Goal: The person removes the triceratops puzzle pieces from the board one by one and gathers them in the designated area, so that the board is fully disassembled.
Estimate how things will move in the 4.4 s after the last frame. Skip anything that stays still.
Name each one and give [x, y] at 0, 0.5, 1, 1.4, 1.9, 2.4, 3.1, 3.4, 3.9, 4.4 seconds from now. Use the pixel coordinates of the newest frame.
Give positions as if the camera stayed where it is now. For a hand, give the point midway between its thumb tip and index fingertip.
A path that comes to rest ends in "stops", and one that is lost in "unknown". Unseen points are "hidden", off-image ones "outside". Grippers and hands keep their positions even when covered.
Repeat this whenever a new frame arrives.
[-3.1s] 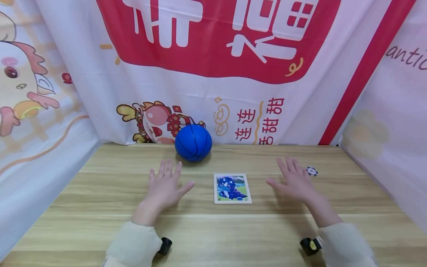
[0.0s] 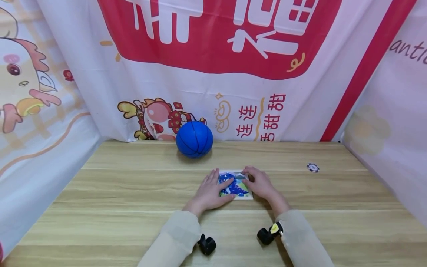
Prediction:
jigsaw piece with sky and mountain: [241, 177] [241, 176] [240, 176] [240, 174] [240, 174] [242, 173] [271, 165] [289, 167] [297, 174] [296, 175]
right hand: [239, 175] [238, 175] [238, 174] [239, 172] [239, 172] [241, 170] [270, 163] [287, 165] [296, 171] [296, 172]

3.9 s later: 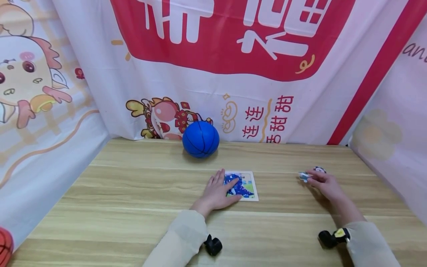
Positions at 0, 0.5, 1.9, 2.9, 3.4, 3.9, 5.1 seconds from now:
right hand: [302, 174] [302, 175] [302, 178] [282, 167] [249, 169] [239, 176] [239, 174]

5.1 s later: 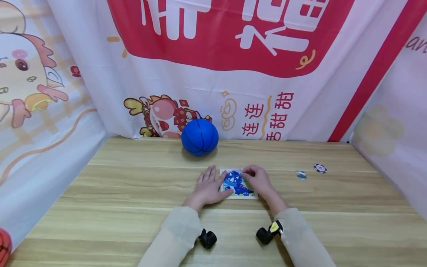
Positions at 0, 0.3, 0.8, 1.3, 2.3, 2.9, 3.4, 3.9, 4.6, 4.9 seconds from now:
jigsaw piece with dark blue dinosaur frill: [237, 175] [237, 175] [237, 174] [237, 174] [275, 163] [291, 169] [289, 172] [288, 173] stops
right hand: [239, 173] [240, 171] [237, 172] [237, 173] [275, 162] [291, 168] [289, 171] stops

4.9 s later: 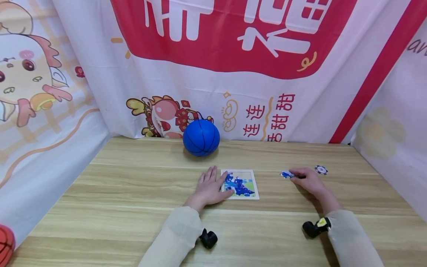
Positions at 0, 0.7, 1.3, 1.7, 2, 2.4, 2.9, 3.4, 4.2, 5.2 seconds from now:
blue and white corner jigsaw piece: [230, 177] [230, 177] [230, 177] [230, 177] [230, 177] [229, 176] [229, 177] [229, 176] [230, 174] [267, 165]
right hand: [287, 173] [285, 167] [250, 166] [234, 173] [230, 177] [229, 178] [229, 178] [228, 175] [229, 171] [265, 163]

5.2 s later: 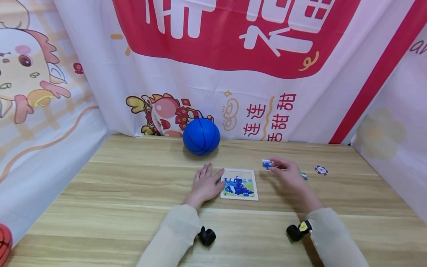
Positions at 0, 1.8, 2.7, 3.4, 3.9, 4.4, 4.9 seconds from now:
blue and white corner jigsaw piece: [268, 165] [273, 174] stops
right hand: [266, 163] [272, 172] [269, 164] [248, 180] stops

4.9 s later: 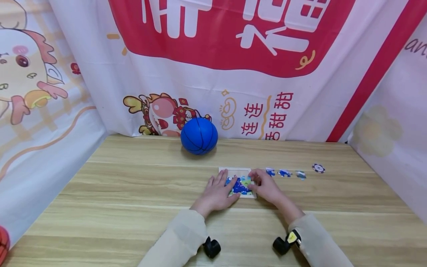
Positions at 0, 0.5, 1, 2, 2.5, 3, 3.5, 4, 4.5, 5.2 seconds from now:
green and light blue jigsaw piece: [246, 182] [246, 181] [247, 180] [302, 176] [310, 184] [307, 189] stops
right hand: [245, 180] [244, 180] [247, 178] [301, 176] [310, 185] [307, 187] [305, 187] [307, 181] [294, 169] [248, 174]

